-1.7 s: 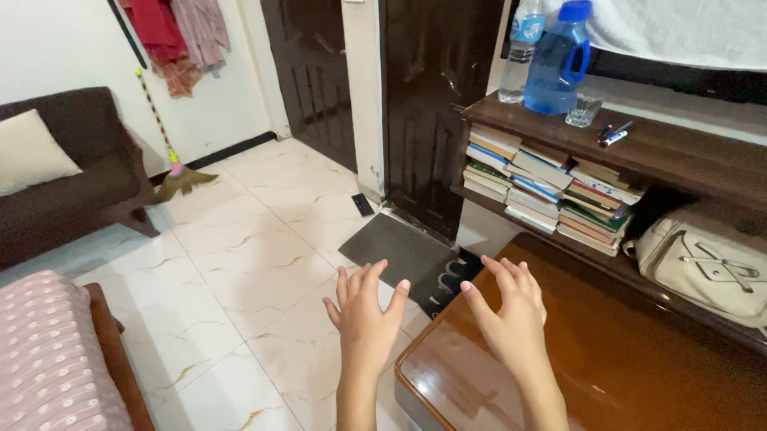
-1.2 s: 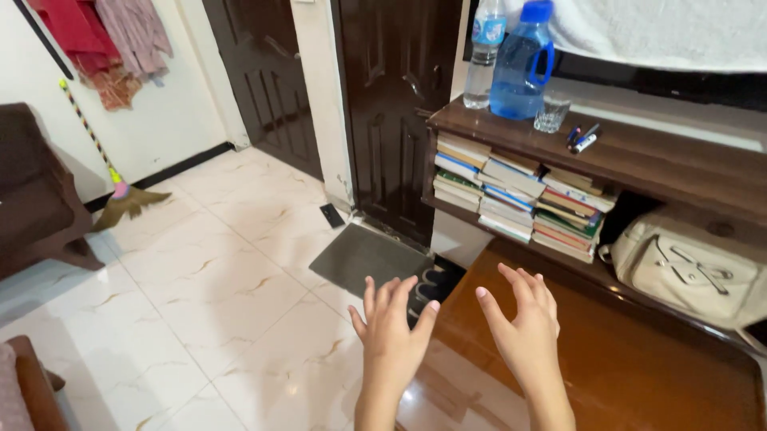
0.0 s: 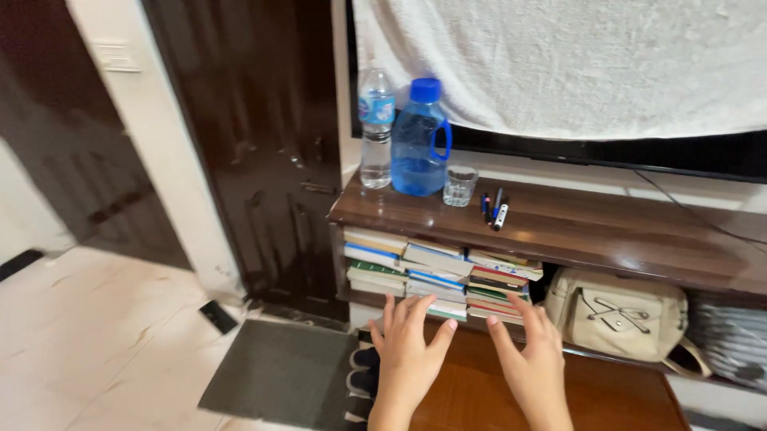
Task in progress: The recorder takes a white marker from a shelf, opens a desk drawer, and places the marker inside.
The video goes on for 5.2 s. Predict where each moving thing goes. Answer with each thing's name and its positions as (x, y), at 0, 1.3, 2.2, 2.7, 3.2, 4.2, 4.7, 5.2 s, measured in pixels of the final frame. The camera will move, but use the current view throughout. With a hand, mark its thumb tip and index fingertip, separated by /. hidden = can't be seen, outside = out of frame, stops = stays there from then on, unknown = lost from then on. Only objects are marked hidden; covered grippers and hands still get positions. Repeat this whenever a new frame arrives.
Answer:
white marker with black cap: (501, 214) (501, 214) (501, 214) (501, 214) (501, 214) (510, 214) (506, 219) (501, 237)
left hand: (454, 326)/(434, 297) (486, 422)/(466, 347) (432, 266)/(441, 224) (462, 258)/(471, 225) (490, 244)/(491, 219) (484, 241)/(482, 217) (488, 247)/(485, 221) (495, 261)/(493, 227)
right hand: (494, 321)/(512, 298) (474, 414)/(557, 406) (444, 256)/(501, 244) (484, 251)/(520, 239) (502, 234)/(520, 226) (506, 227)/(515, 231) (502, 234)/(515, 236) (501, 257)/(513, 267)

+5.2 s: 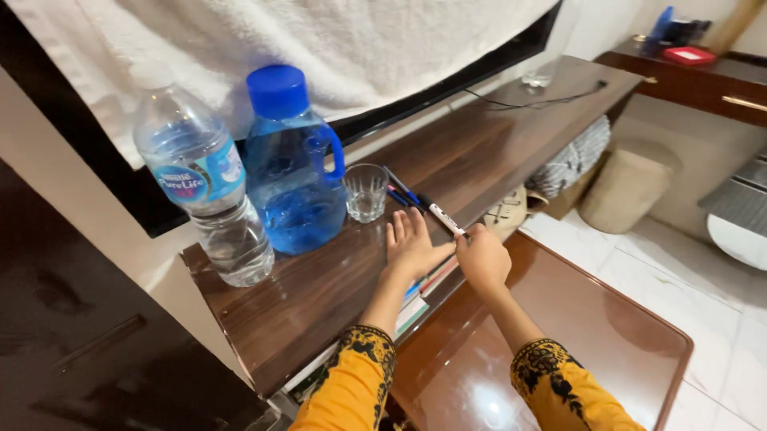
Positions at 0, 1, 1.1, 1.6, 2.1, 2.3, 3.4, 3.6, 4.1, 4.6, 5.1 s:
white marker with black cap: (443, 218) outside outside outside outside outside outside outside outside outside outside
left hand: (459, 245)/(411, 210) (754, 335)/(727, 352) outside/(760, 379) outside outside outside outside outside outside outside outside
right hand: (458, 236)/(469, 236) outside outside outside outside outside outside outside outside outside outside

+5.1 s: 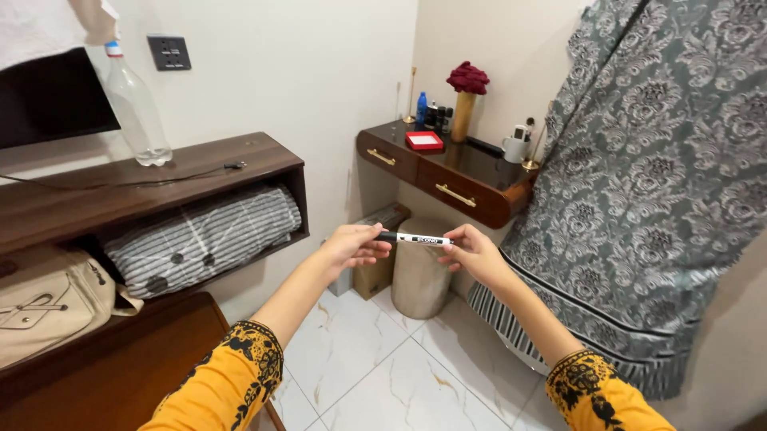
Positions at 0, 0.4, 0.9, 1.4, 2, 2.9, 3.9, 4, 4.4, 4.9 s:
white marker with black cap: (416, 238) (415, 202) (421, 165) (439, 174) (476, 162) (475, 177) (470, 179) (463, 185) (449, 203) (450, 224)
dark wooden drawer with gold handle: (458, 194) (458, 194) (458, 194) (458, 194) (458, 194) (462, 198) (440, 226) (437, 226) (433, 230) (426, 231)
left hand: (378, 225)/(387, 234) (387, 187)/(395, 197) (395, 152)/(401, 162) (417, 160)/(422, 166) (451, 177)/(447, 173) (457, 187)/(462, 178) (433, 200)/(434, 197) (431, 201)/(433, 196) (426, 206)/(423, 188) (423, 207)/(421, 191)
right hand: (447, 243)/(446, 239) (444, 207)/(437, 208) (434, 170)/(432, 172) (447, 182)/(449, 182) (481, 171)/(480, 173) (480, 186)/(478, 186) (475, 189)/(476, 188) (469, 192)/(471, 190) (456, 207)/(457, 206) (451, 207)/(450, 208)

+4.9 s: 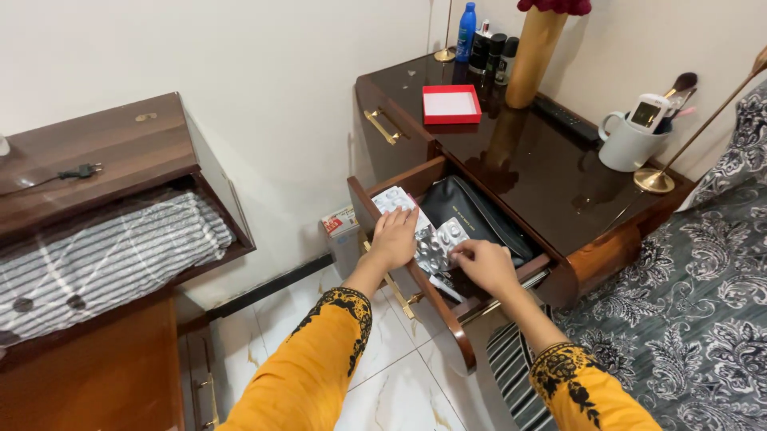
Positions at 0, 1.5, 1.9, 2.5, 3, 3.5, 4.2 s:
dark wooden drawer with gold handle: (413, 275) (455, 254) (474, 237) (481, 221) (463, 205) stops
left hand: (411, 239)/(415, 208) (490, 213)/(463, 177) (517, 206)/(495, 164) (530, 193)/(515, 157) (435, 136)/(430, 126) (427, 152)/(429, 130) (419, 141)/(409, 135)
right hand: (452, 258)/(454, 255) (512, 205)/(534, 186) (517, 198)/(543, 182) (515, 202)/(531, 182) (459, 147)/(475, 130) (428, 146)/(441, 127) (423, 144)/(435, 128)

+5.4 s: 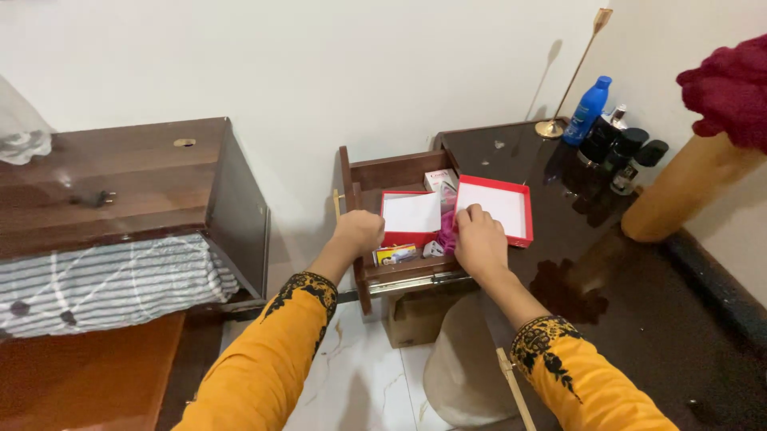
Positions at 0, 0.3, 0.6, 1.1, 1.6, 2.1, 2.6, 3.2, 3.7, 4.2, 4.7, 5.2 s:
red box lid with white inside: (494, 210) (413, 176) (426, 218) (426, 214) (419, 217) (415, 220) (417, 218) (418, 222) (412, 222) (394, 194) stops
red box base with white inside: (411, 217) (411, 217) (411, 217) (411, 217) (411, 217) (411, 217) (411, 217) (411, 217) (400, 233) (393, 208) (403, 211) (409, 220)
left hand: (377, 229)/(374, 233) (386, 224)/(384, 213) (398, 200)/(389, 192) (413, 208)/(393, 186) (406, 208)/(394, 205) (403, 210)/(383, 211) (402, 208)/(384, 207) (399, 213)/(390, 214) (396, 221)/(381, 200) (399, 184)/(386, 177) (419, 200)/(406, 187) (395, 216)/(385, 193)
right hand: (463, 235)/(462, 222) (416, 194)/(425, 176) (460, 188)/(457, 182) (450, 189)/(455, 188) (428, 196)/(448, 181) (421, 203)/(451, 193) (449, 206)/(454, 206) (434, 215)/(448, 214) (428, 218)/(440, 214) (406, 219)/(418, 186) (414, 221)/(428, 194) (436, 224)/(436, 210)

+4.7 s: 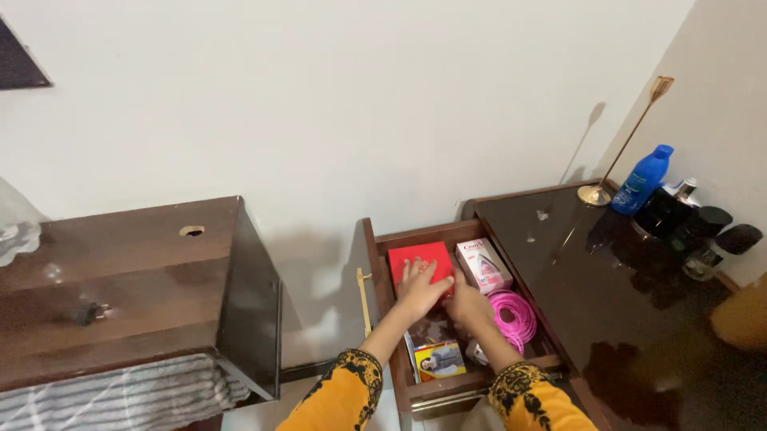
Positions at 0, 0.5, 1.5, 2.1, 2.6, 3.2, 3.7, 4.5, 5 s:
dark wooden drawer with gold handle: (386, 311) (386, 323) (442, 320) (502, 303) (511, 305) (509, 297) (505, 289) (505, 289) hidden
red box lid with white inside: (422, 266) (430, 281) (430, 281) hidden hidden hidden hidden hidden hidden
red box base with white inside: (431, 295) (442, 310) (442, 310) hidden hidden hidden hidden hidden hidden
left hand: (448, 278)/(430, 260) (425, 307)/(411, 279) (490, 300)/(436, 287) (526, 288)/(498, 286) (535, 294)/(512, 290) (537, 297)/(512, 286) (530, 305)/(518, 302) outside/(295, 416) outside
right hand: (442, 302)/(456, 268) (474, 317)/(471, 297) (548, 322)/(561, 291) (601, 307)/(585, 285) (602, 308)/(579, 288) (605, 306)/(579, 282) (535, 322)/(529, 283) outside/(361, 381) outside

